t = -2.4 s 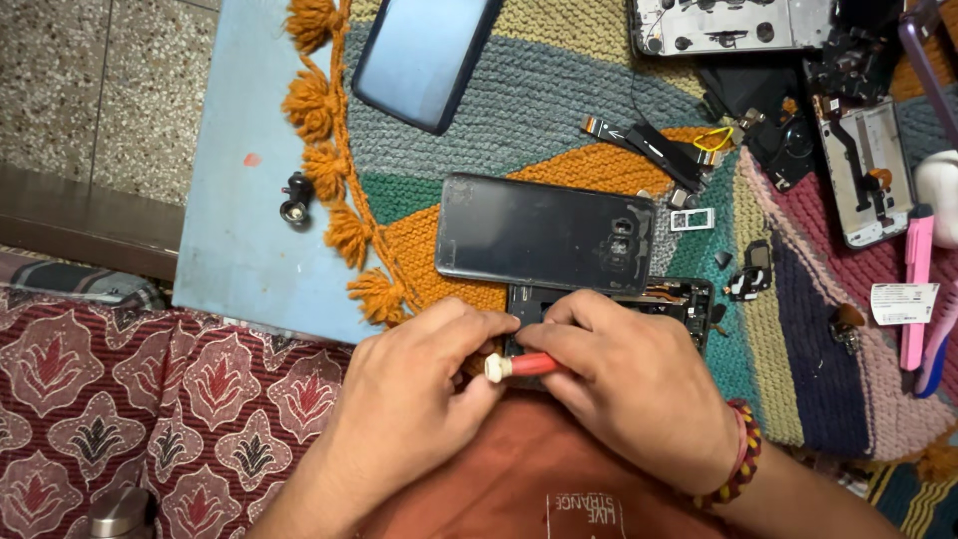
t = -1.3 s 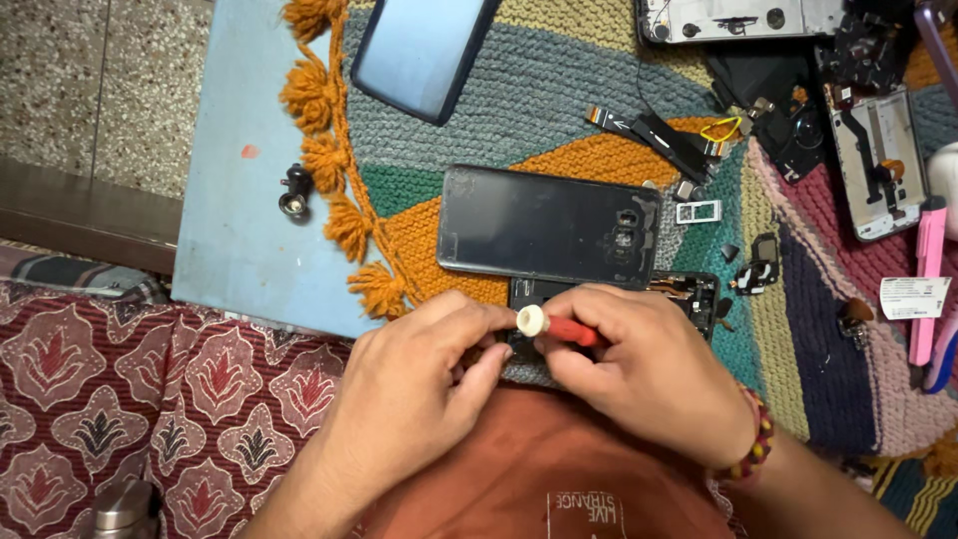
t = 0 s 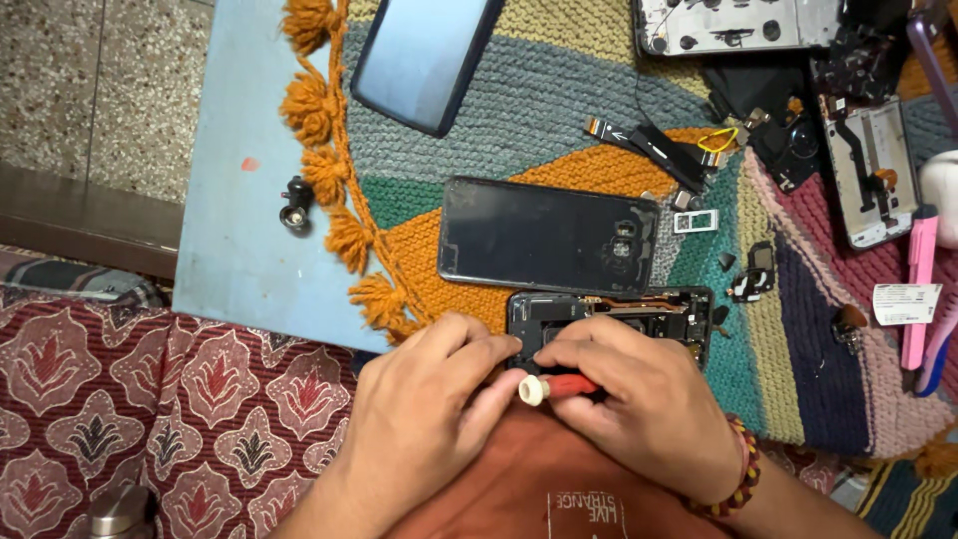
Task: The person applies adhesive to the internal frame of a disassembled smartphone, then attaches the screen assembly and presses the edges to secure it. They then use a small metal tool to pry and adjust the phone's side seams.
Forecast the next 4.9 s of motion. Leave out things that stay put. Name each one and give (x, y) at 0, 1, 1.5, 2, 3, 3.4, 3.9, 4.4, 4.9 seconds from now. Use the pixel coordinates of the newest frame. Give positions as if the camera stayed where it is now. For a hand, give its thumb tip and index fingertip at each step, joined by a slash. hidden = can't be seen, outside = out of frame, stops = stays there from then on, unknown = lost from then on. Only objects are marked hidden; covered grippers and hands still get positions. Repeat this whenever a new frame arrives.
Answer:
red screwdriver with white cap: (560, 386) (544, 442) (545, 446) (557, 405) (617, 376) (685, 357) (630, 403) (678, 376) (705, 349)
open black phone frame: (608, 332) (601, 342) (599, 346) (602, 348) (596, 356) (591, 368) (563, 339) (559, 311) (520, 335)
black phone back cover: (548, 237) (548, 237) (548, 237) (548, 237) (548, 237) (548, 237) (547, 151) stops
left hand: (518, 380)/(511, 350) (505, 401)/(496, 358) (500, 403)/(495, 362) (504, 400)/(496, 364) (503, 416)/(498, 365) (514, 357)/(512, 321) (524, 248)/(520, 205) (606, 368)/(548, 245) (560, 382)/(598, 308)
right hand: (550, 394)/(547, 356) (525, 418)/(531, 390) (526, 421)/(528, 396) (546, 406)/(539, 383) (598, 381)/(587, 352) (641, 373)/(667, 330) (599, 405)/(609, 357) (632, 372)/(639, 334) (655, 349)/(667, 307)

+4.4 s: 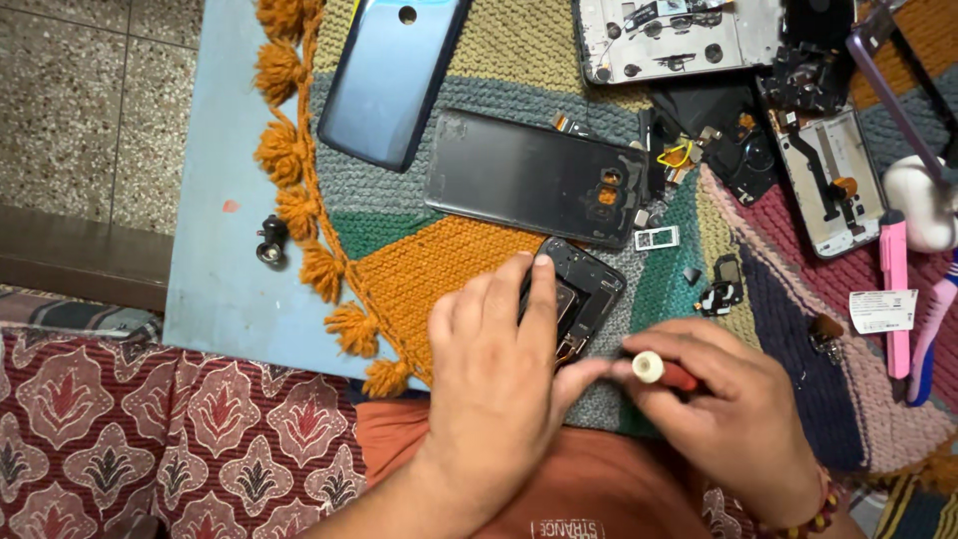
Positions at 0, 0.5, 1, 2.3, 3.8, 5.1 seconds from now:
red screwdriver with white cap: (669, 374) (693, 350) (650, 318) (627, 299) (701, 294) (641, 361)
open black phone frame: (557, 317) (524, 339) (523, 344) (526, 354) stops
left hand: (602, 368)/(544, 259) (561, 381)/(592, 314) (561, 383)/(595, 325) (579, 401)/(606, 345) stops
right hand: (628, 372)/(633, 337) (649, 351)/(658, 312) (631, 336)/(626, 298) (632, 326)/(621, 289) (691, 330)/(677, 301) (639, 363)/(630, 322)

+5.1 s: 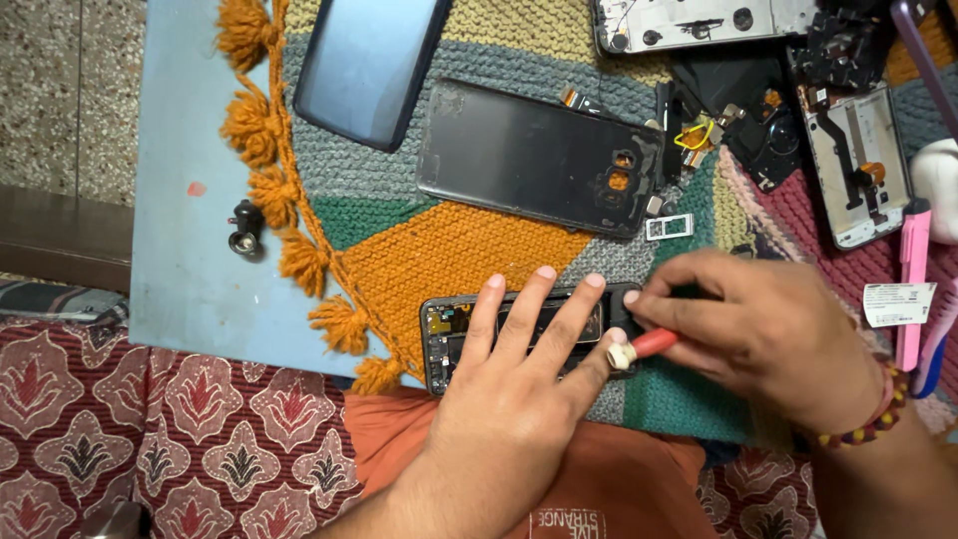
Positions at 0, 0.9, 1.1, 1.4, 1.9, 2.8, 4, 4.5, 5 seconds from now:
red screwdriver with white cap: (647, 346) (640, 347) (642, 340) (646, 365) (638, 376) (644, 385) (653, 358) stops
left hand: (580, 389)/(610, 335) (582, 402)/(603, 350) (588, 401)/(606, 351) (590, 402)/(607, 348) (594, 400)/(606, 352) (585, 402)/(607, 341) (586, 406)/(609, 355) stops
right hand: (644, 348)/(635, 305) (636, 348)/(630, 301) (641, 340)/(633, 298) (643, 360)/(634, 309) (636, 368)/(634, 313) (638, 380)/(627, 326) (638, 338)/(630, 293) (640, 355)/(631, 297) (643, 346)/(630, 300)

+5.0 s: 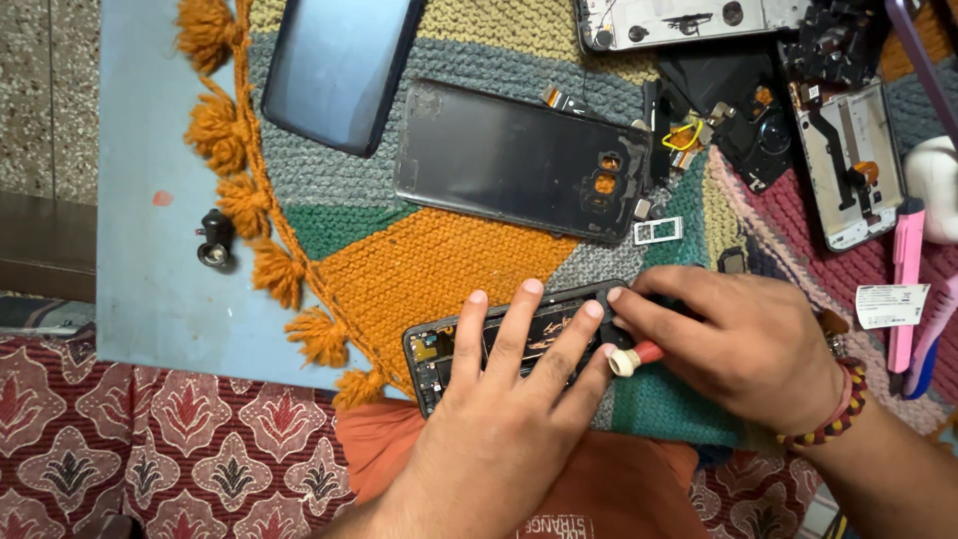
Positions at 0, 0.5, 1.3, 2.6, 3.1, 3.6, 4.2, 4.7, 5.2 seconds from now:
red screwdriver with white cap: (641, 355) (652, 353) (664, 330) (632, 355) (631, 361) (635, 361) (636, 394) (615, 408) (634, 411)
right hand: (635, 345)/(621, 299) (628, 334)/(630, 305) (630, 325)/(626, 292) (606, 332)/(617, 297) (609, 330)/(617, 298) (603, 331)/(614, 296) (630, 367)/(610, 308) (617, 387)/(600, 310) (629, 394)/(600, 309)

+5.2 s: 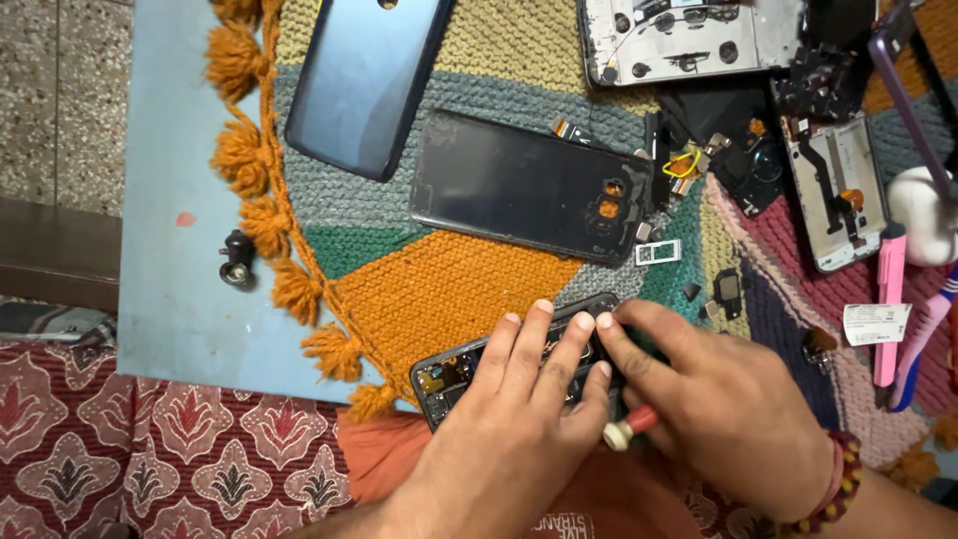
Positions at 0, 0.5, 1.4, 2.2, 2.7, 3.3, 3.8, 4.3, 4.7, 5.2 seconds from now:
red screwdriver with white cap: (635, 424) (664, 416) (738, 402) (630, 435) (645, 428) (694, 360) (673, 227) (775, 206) (758, 259) (799, 266)
left hand: (578, 416)/(592, 361) (577, 422)/(591, 362) (567, 399)/(595, 321) (548, 418)/(573, 354) (467, 421)/(463, 350) (472, 448)/(471, 361) (453, 425)/(451, 320) (443, 410)/(431, 327) (452, 330)/(471, 284) (534, 255)/(548, 227)
right hand: (629, 407)/(602, 325) (655, 394)/(625, 344) (706, 376)/(691, 341) (622, 427)/(594, 377) (637, 418)/(603, 368) (641, 348)/(647, 296) (621, 255)/(641, 160) (695, 222)/(728, 153) (697, 257)/(705, 215) (736, 259)/(749, 218)

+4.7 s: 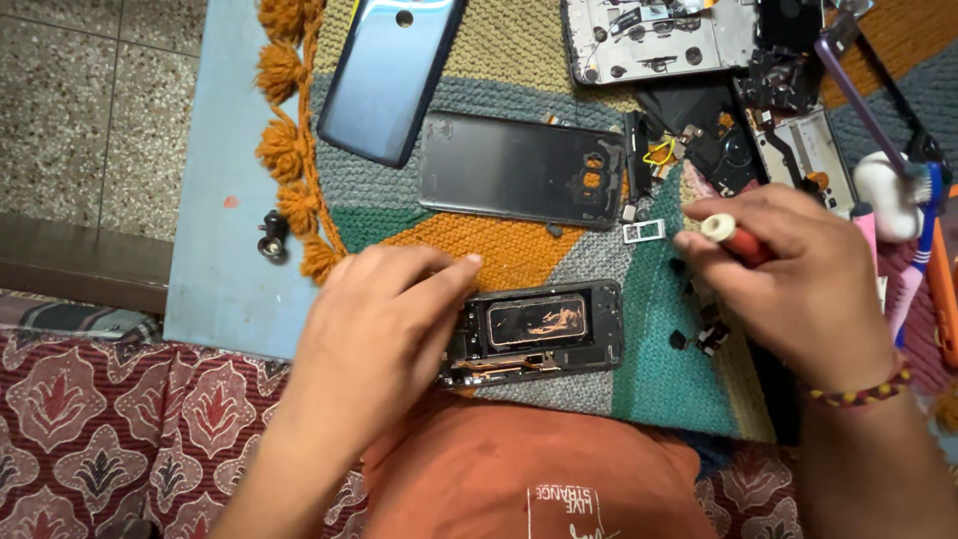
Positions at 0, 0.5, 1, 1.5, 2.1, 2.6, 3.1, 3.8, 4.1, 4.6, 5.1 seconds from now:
red screwdriver with white cap: (739, 241) (777, 245) (872, 280) (782, 338) (785, 320) (733, 355) (811, 327) (806, 333) (811, 356) (819, 345) (788, 309)
black phone back cover: (521, 169) (521, 169) (521, 169) (521, 169) (521, 169) (521, 169) (521, 169) (521, 169) (526, 167) (537, 217) (573, 302)
tiny black phone part: (678, 340) (678, 340) (678, 340) (678, 340) (678, 340) (710, 336) (743, 333) (715, 334) (721, 359) (710, 343) (690, 295)
left hand: (457, 304)/(474, 261) (531, 238)/(543, 214) (517, 220)/(514, 218) (457, 228)/(456, 199) (441, 237)/(443, 204) (481, 221)/(486, 173) (512, 224)/(530, 121) (473, 265)/(482, 206) (522, 225)/(542, 125) (537, 280)/(561, 164) (572, 362)/(597, 259)
right hand: (683, 243)/(689, 204) (720, 242)/(728, 204) (801, 264)/(815, 237) (732, 343)/(739, 306) (741, 319)/(758, 299) (697, 352)/(700, 325) (758, 338)/(726, 338) (729, 338)/(733, 336) (729, 367)/(744, 363) (725, 352)/(733, 329) (706, 306)/(702, 296)

